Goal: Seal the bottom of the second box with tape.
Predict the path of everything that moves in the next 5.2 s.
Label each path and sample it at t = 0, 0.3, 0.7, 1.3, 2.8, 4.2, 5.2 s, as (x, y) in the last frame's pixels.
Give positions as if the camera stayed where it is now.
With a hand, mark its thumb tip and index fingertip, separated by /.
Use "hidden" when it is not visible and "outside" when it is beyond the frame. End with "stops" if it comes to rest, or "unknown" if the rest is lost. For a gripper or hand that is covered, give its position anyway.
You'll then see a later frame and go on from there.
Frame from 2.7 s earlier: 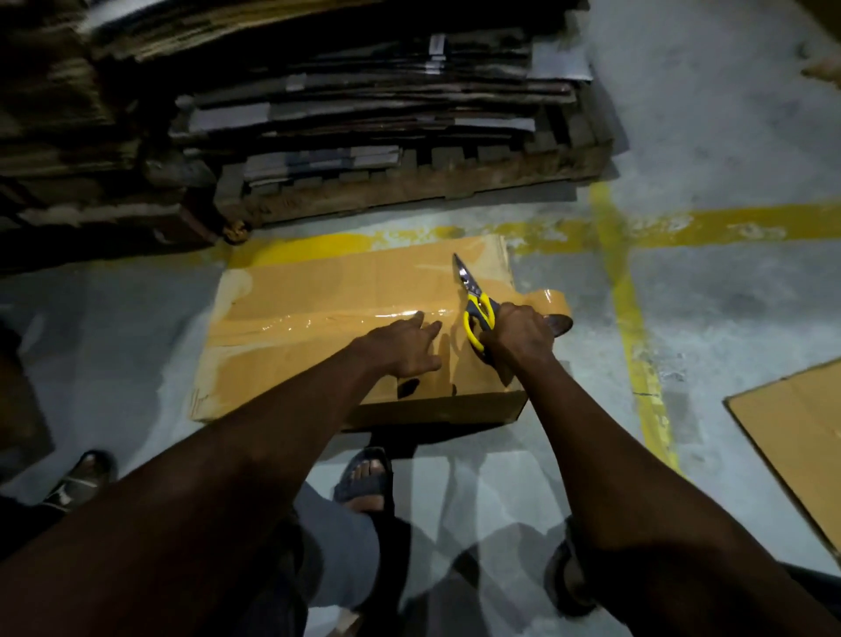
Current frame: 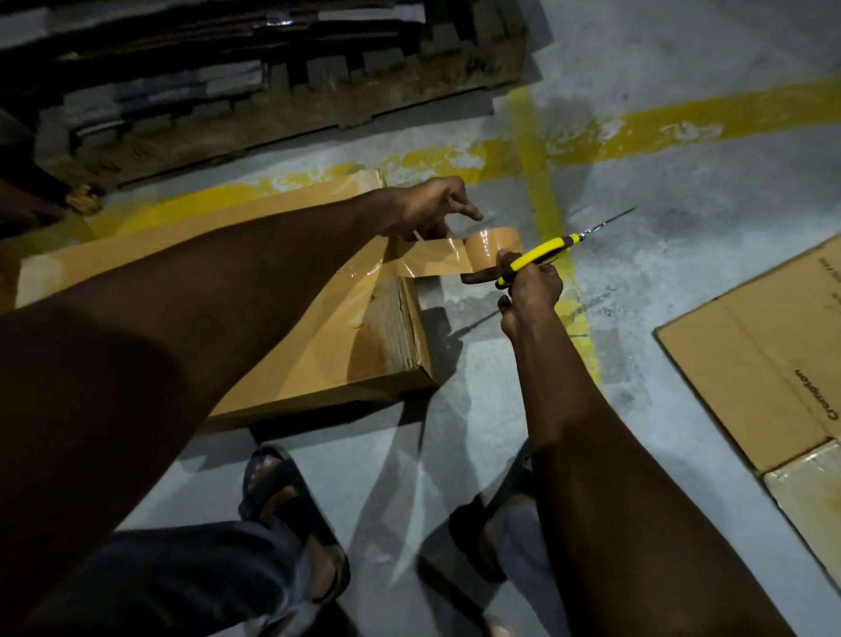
roll of brown packing tape: (491, 255) (483, 258) (480, 252) (486, 253) (411, 152) (93, 253) outside
yellow-handled scissors: (552, 250) (547, 254) (490, 333) (461, 346) (473, 251) (375, 216) (375, 216)
left hand: (461, 194)/(473, 218) (455, 192)/(471, 211) (463, 175)/(469, 197) (462, 175)/(476, 213) (382, 116)/(421, 129) (124, 253)/(165, 247) (61, 328)/(28, 307)
right hand: (496, 255)/(510, 262) (496, 269)/(516, 282) (461, 374)/(481, 369) (439, 361)/(458, 373) (464, 265)/(479, 286) (387, 272)/(407, 276) (244, 247)/(282, 219)

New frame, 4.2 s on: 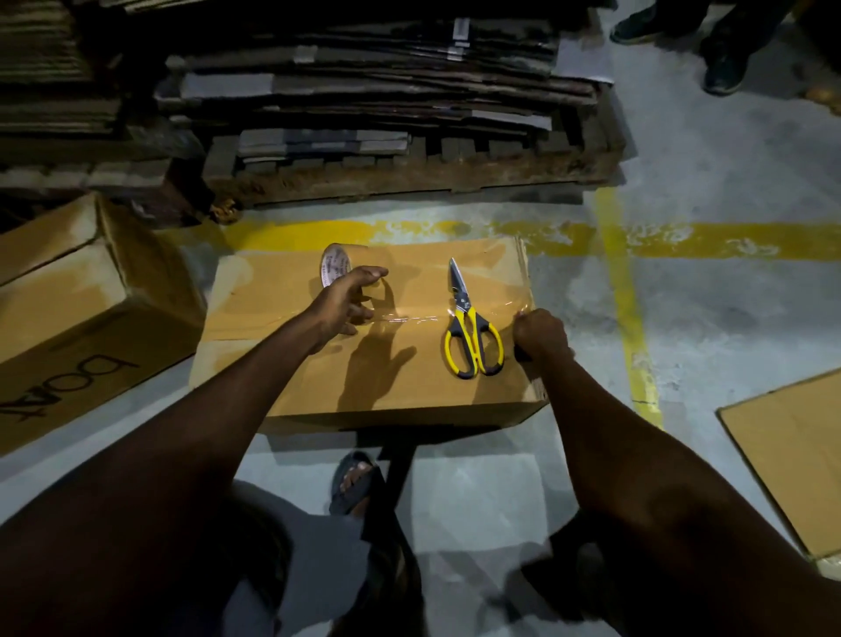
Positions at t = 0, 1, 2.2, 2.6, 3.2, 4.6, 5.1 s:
long brown cardboard box: (374, 331) (387, 340) (527, 315) stops
roll of brown packing tape: (348, 268) (158, 313) (295, 295) (325, 285) (311, 364) (339, 285) (342, 285)
left hand: (376, 272)/(390, 272) (250, 316)/(222, 295) (361, 296)/(328, 278) (343, 286)/(325, 262) (253, 381)/(257, 376) (348, 220)/(348, 220) (352, 235)/(355, 235)
right hand: (523, 318)/(532, 324) (419, 279)/(442, 263) (408, 319)/(412, 283) (403, 306)/(420, 278) (322, 378)/(309, 333) (333, 269)/(347, 283) (340, 271)/(352, 286)

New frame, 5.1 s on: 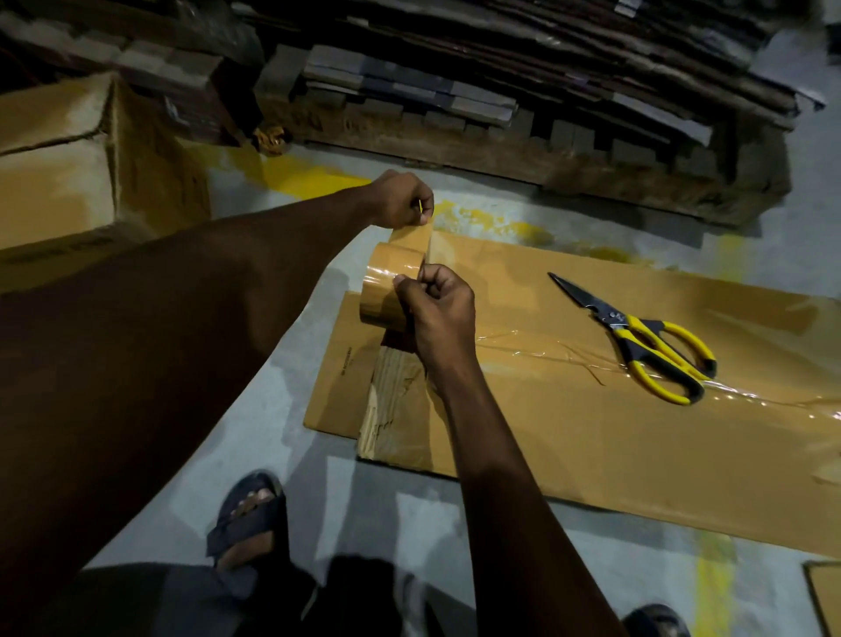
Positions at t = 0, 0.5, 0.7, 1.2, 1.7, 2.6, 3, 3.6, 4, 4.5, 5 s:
roll of brown packing tape: (392, 286) (393, 286) (396, 289) (391, 300) (364, 344) (347, 445) (337, 518) (332, 557) (337, 548) (323, 563) (322, 577)
left hand: (420, 218)/(423, 219) (441, 230)/(431, 233) (433, 219)/(422, 231) (383, 337)/(386, 315) (365, 345)/(352, 355) (342, 463)/(340, 448) (339, 493)/(349, 492) (334, 512)/(345, 516) (345, 516)/(344, 531) (351, 512)/(354, 500) (347, 509)/(357, 517)
right hand: (399, 276)/(407, 298) (404, 275)/(409, 316) (409, 277)/(420, 320) (370, 355)/(403, 327) (403, 468)/(415, 378) (408, 468)/(418, 379) (409, 466)/(418, 380) (411, 470)/(418, 381) (411, 478)/(377, 419) (404, 479)/(380, 404) (392, 472)/(377, 399)

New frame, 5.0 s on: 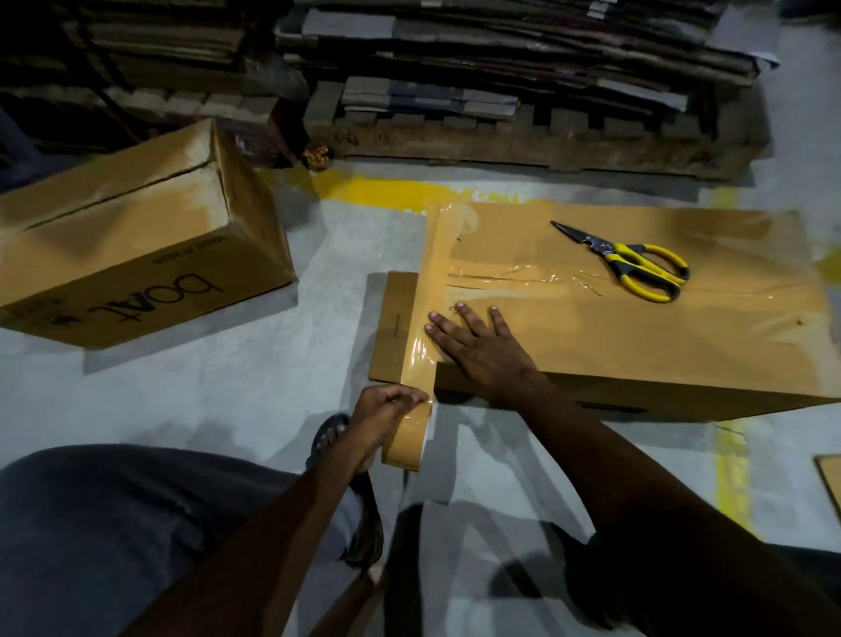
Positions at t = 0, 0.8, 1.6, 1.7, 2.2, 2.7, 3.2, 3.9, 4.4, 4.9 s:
roll of brown packing tape: (407, 439) (407, 439) (410, 439) (408, 439) (409, 441) (408, 442) (401, 450) (337, 356) (342, 317) (323, 313)
yellow-handled scissors: (624, 260) (597, 279) (515, 394) (518, 395) (509, 397) (486, 394) (487, 407) (490, 314) (513, 281) (519, 283)
left hand: (419, 395)/(427, 399) (421, 400)/(429, 394) (419, 403)/(428, 394) (418, 403)/(428, 394) (418, 405)/(429, 399) (416, 404)/(428, 399) (412, 418)/(423, 415) (339, 353)/(378, 319) (337, 291)/(389, 285) (311, 292)/(366, 284)
right hand: (448, 370)/(432, 318) (596, 299)/(626, 289) (524, 422)/(520, 403) (527, 420)/(519, 404) (516, 419)/(509, 401) (491, 412)/(485, 404) (495, 431)/(500, 412) (495, 331)/(503, 321) (463, 320)/(485, 299) (427, 365)/(440, 312)

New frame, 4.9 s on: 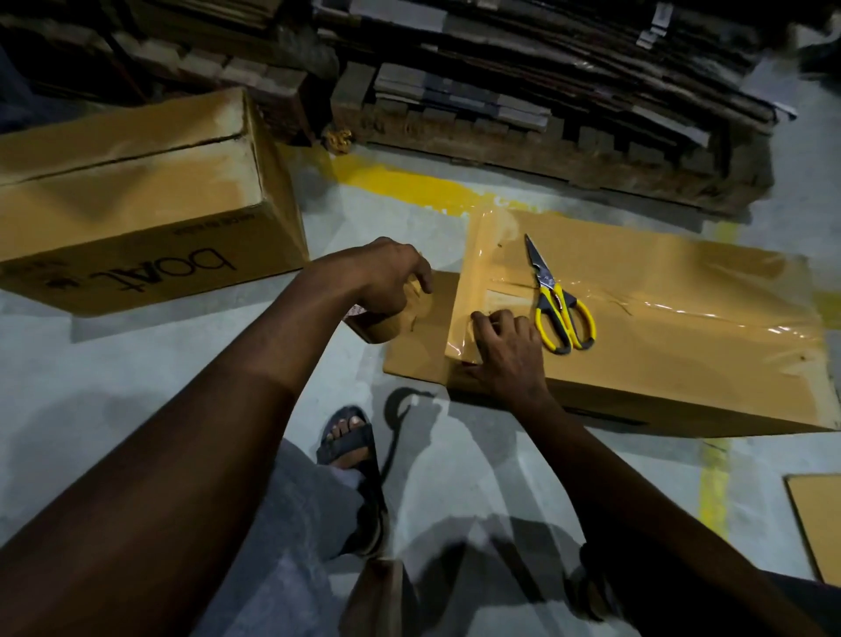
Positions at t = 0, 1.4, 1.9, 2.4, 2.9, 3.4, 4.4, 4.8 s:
long brown cardboard box: (641, 322) (641, 322) (641, 322) (641, 322) (641, 322) (641, 322) (634, 324) (602, 318)
roll of brown packing tape: (386, 311) (423, 268) (397, 271) (403, 277) (419, 281) (418, 284) (568, 308) (667, 352)
left hand: (380, 290)/(429, 285) (417, 258)/(451, 229) (393, 253)/(432, 232) (395, 256)/(440, 239) (412, 264)/(458, 241) (413, 268)/(456, 246) (564, 302)/(597, 269) (657, 355)/(688, 315)
right hand: (463, 368)/(481, 317) (468, 226)/(480, 228) (462, 279)/(471, 279) (448, 371)/(453, 338) (454, 360)/(455, 348) (456, 343)/(453, 307) (621, 311)/(633, 284) (765, 344)/(800, 335)

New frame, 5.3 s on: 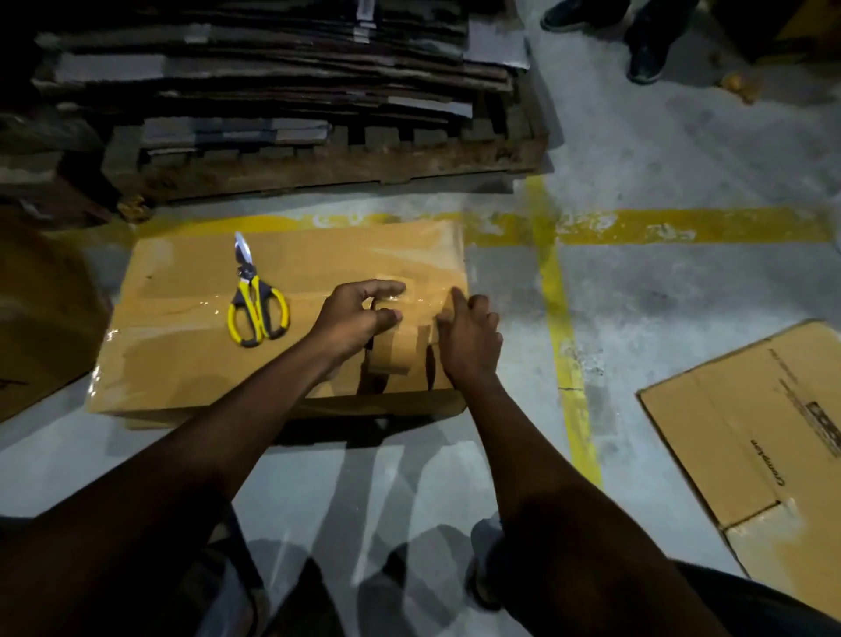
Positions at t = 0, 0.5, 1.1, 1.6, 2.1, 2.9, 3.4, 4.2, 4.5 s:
long brown cardboard box: (289, 322) (271, 327) stops
roll of brown packing tape: (394, 341) (447, 259) (451, 242) (452, 272) (459, 304) (460, 373) (470, 432) (459, 430) (463, 428)
left hand: (399, 311)/(407, 284) (443, 229)/(453, 220) (420, 229)/(442, 226) (423, 227)/(433, 227) (421, 278)/(411, 232) (390, 404)/(408, 344) (396, 399)/(410, 345) (443, 386)/(443, 338) (445, 317)/(437, 277)
right hand: (443, 319)/(454, 293) (446, 267)/(440, 273) (452, 234)/(455, 219) (450, 256)/(455, 275) (456, 316)/(458, 310) (461, 371)/(469, 395) (476, 400)/(489, 439) (463, 391)/(485, 371) (474, 353)/(485, 317)

